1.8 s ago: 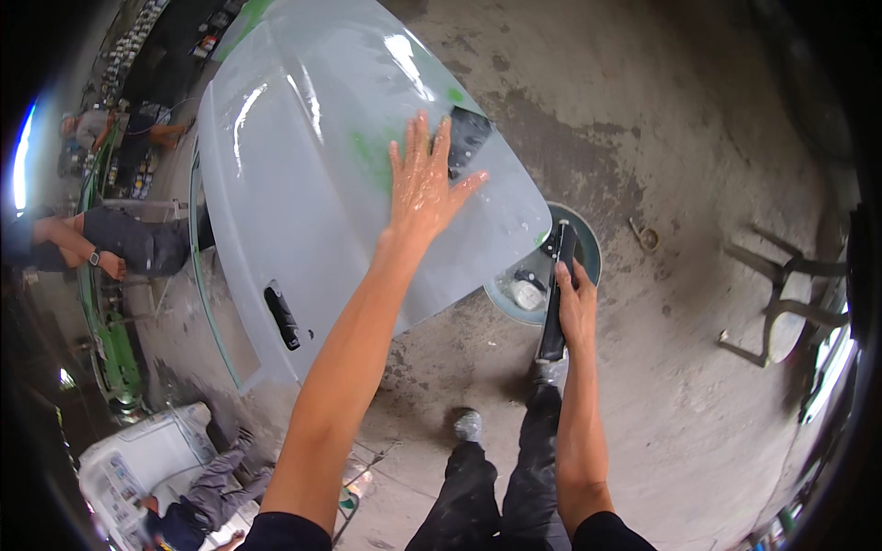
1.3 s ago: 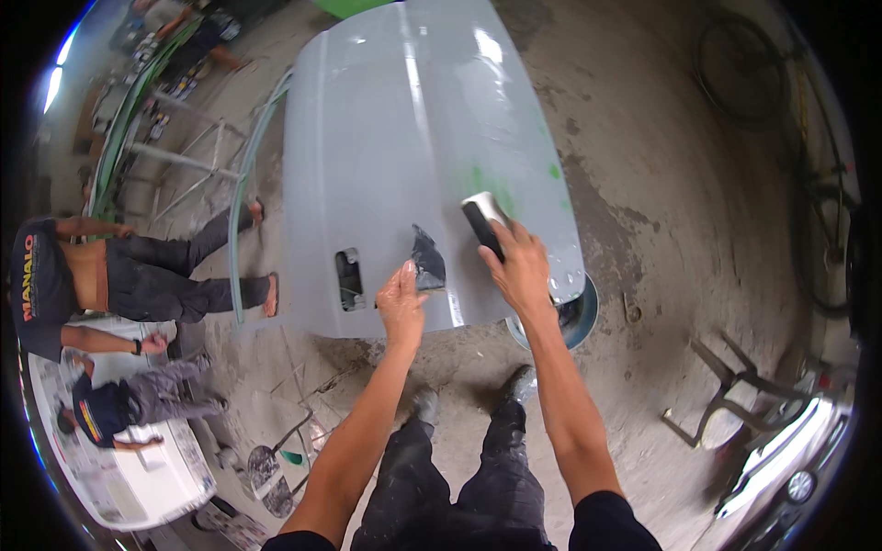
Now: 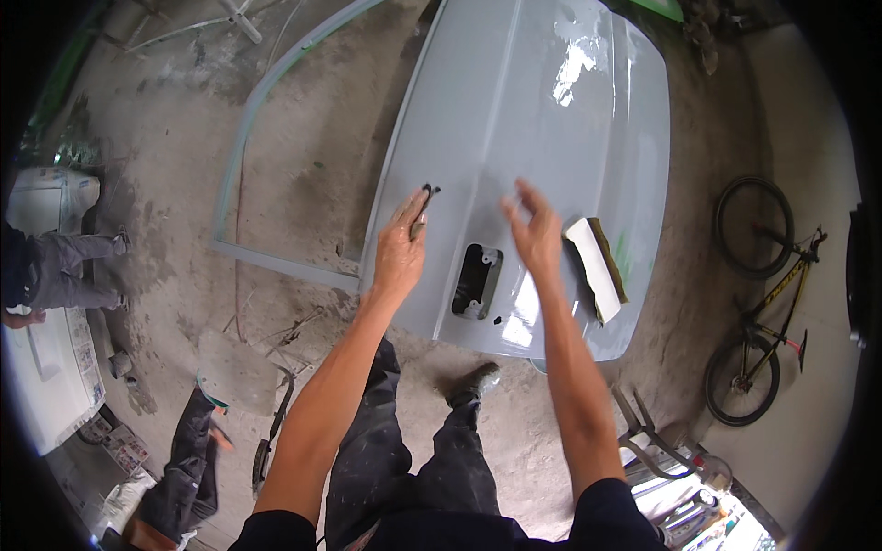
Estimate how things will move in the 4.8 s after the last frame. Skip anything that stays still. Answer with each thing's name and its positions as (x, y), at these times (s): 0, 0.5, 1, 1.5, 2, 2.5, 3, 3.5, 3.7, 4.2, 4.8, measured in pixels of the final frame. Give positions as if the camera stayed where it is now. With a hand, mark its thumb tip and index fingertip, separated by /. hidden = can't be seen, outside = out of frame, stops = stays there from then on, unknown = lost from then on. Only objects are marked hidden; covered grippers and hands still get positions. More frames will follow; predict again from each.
small black sandpaper piece: (420, 211) (430, 240) (487, 68) (436, 236) (484, 72) (467, 56) (405, 207) (463, 21) (452, 78) (440, 99) (410, 161)
left hand: (440, 235)/(430, 208) (447, 258)/(446, 219) (505, 84)/(498, 58) (463, 249)/(450, 208) (500, 101)/(491, 67) (485, 73)/(470, 46) (432, 213)/(408, 179) (483, 32)/(467, 12) (471, 100)/(457, 69) (456, 119)/(441, 87) (429, 165)/(410, 135)
right hand: (504, 201)/(519, 187) (539, 133)/(570, 117) (537, 137)/(570, 119) unknown

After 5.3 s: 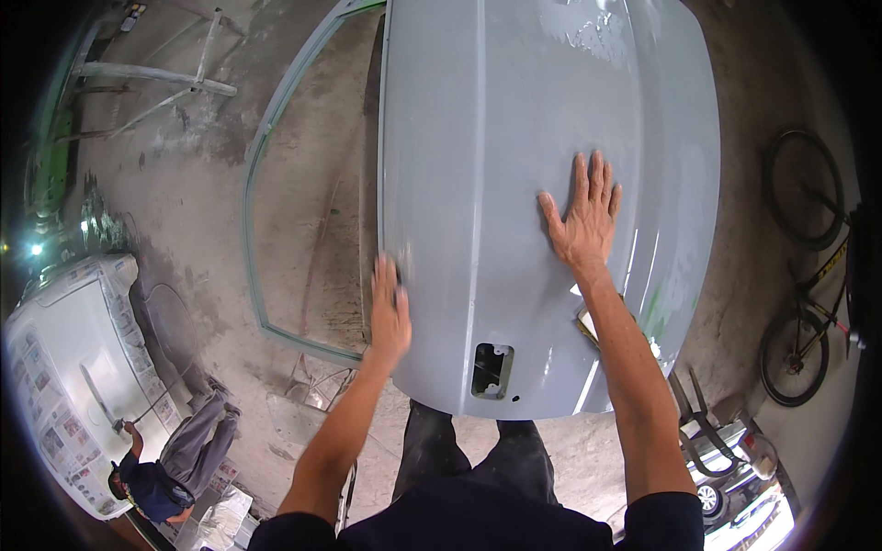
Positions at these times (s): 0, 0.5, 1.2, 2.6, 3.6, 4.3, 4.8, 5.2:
small black sandpaper piece: (390, 277) (403, 93) (401, 76) (436, 126) (452, 304) (431, 267) (409, 137) (410, 143)
left hand: (402, 275)/(388, 243) (413, 118)/(404, 89) (424, 97)/(400, 67) (470, 152)/(444, 109) (480, 309)/(464, 266) (448, 271)/(445, 234) (437, 153)/(405, 120) (441, 150)/(400, 124)

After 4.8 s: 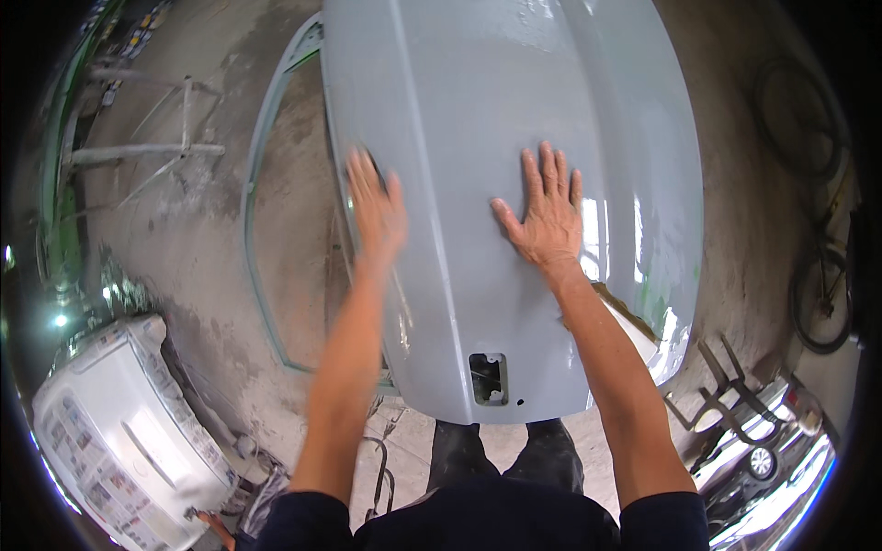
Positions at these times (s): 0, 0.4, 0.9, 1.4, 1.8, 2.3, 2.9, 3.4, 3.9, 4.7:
small black sandpaper piece: (368, 174) (371, 179) (376, 244) (439, 410) (424, 235) (420, 245) (422, 270) (426, 396) (411, 375) (446, 374)
left hand: (396, 183)/(362, 158) (399, 179)/(360, 162) (405, 252)/(370, 225) (464, 407)/(429, 387) (465, 267)/(432, 233) (456, 259)/(417, 230) (455, 284)/(420, 256) (446, 383)/(410, 370) (423, 365)/(401, 346) (464, 373)/(448, 345)
right hand: (498, 201)/(529, 151) (498, 201)/(531, 152) (501, 194)/(535, 143) (505, 187)/(536, 134) (504, 189)/(535, 139) (500, 193)/(535, 142) unknown

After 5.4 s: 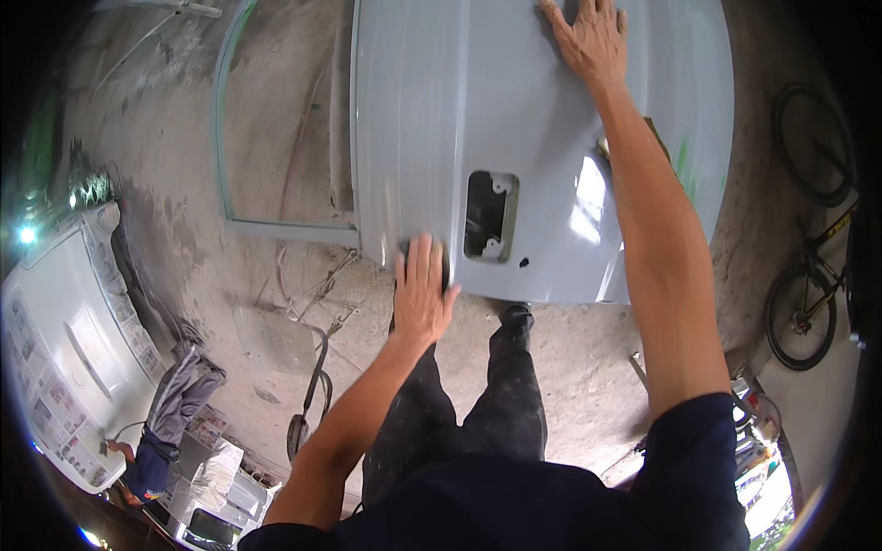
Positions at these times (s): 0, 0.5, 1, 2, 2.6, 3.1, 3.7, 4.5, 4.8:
small black sandpaper piece: (430, 264) (487, 297) (512, 109) (499, 80) (499, 82) (512, 117) (520, 86) outside (530, 26)
left hand: (458, 278)/(436, 235) (473, 334)/(470, 286) (422, 145)/(387, 114) (438, 161)/(399, 127) stops
right hand: (543, 8)/outside (506, 317)/(522, 270) (521, 137)/(509, 97) (502, 97)/(485, 65) (496, 105)/(483, 67) (507, 125)/(496, 88) (485, 108)/(512, 56) (511, 7)/outside (499, 47)/(528, 4)

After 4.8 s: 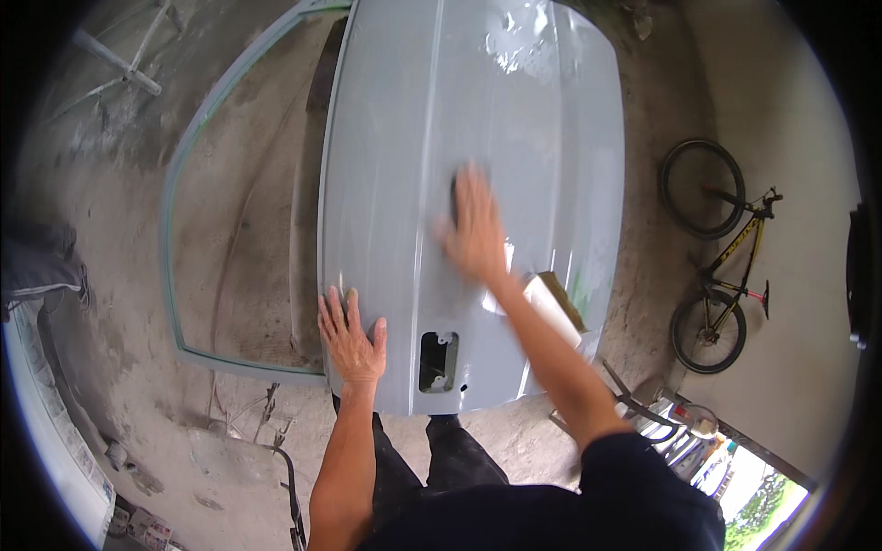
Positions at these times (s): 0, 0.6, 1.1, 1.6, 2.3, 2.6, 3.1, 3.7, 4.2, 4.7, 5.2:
small black sandpaper piece: (464, 196) (471, 91) (459, 311) (497, 270) (448, 198) (436, 217) (429, 292) (428, 287) (439, 301) (457, 84) (455, 351)
right hand: (438, 217)/(464, 171) (439, 117)/(466, 82) (454, 337)/(456, 304) (482, 298)/(491, 265) (436, 222)/(442, 192) (439, 240)/(429, 214) (421, 304)/(422, 276) (422, 298)/(420, 272) (430, 316)/(424, 286) (434, 102)/(449, 70) (460, 382)/(448, 350)

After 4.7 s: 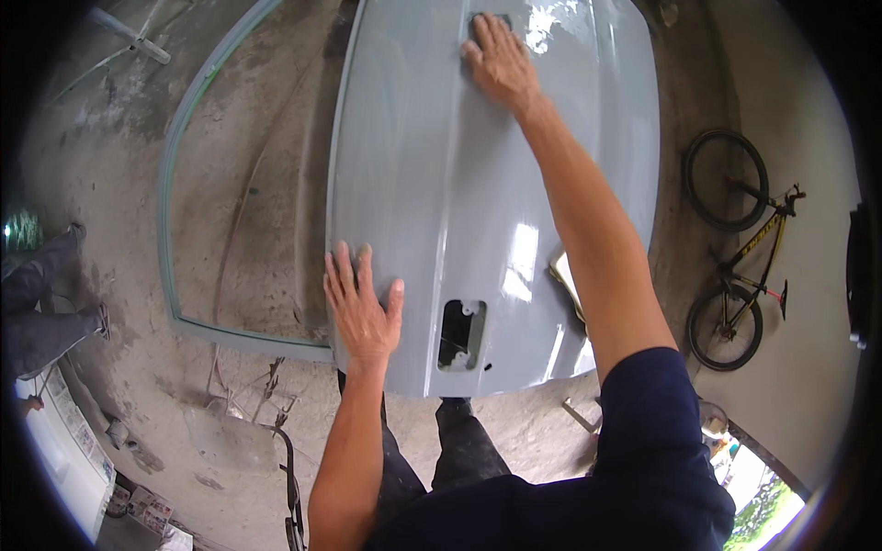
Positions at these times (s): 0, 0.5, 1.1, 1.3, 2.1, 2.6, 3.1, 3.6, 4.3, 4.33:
small black sandpaper piece: (489, 32) (496, 331) (563, 352) (569, 353) (602, 358) (630, 362) (470, 272) (405, 246) (423, 284) (423, 284)
white sanding block: (566, 278) (566, 278) (566, 278) (566, 278) (566, 278) (566, 278) (566, 278) (569, 272) (443, 306) (442, 310)
large black sandpaper sheet with olive backing: (560, 285) (560, 285) (560, 285) (560, 285) (560, 285) (560, 285) (560, 285) (547, 271) (449, 284) (448, 287)
left hand: (399, 281)/(364, 247) (374, 269)/(344, 237) (330, 266)/(316, 223) (311, 263)/(297, 218) (322, 263)/(300, 226) (485, 329)/(461, 289) (453, 269)/(423, 259) (395, 260)/(386, 223) (424, 280)/(419, 265) (423, 286)/(416, 269)
right hand: (464, 50)/(480, 20) (485, 360)/(473, 322) (547, 354)/(554, 343) (536, 315)/(539, 311) (537, 336)/(537, 331) (616, 363)/(618, 356) (528, 324)/(566, 294) (553, 309)/(576, 272) (465, 341)/(502, 297) (465, 343)/(496, 304)

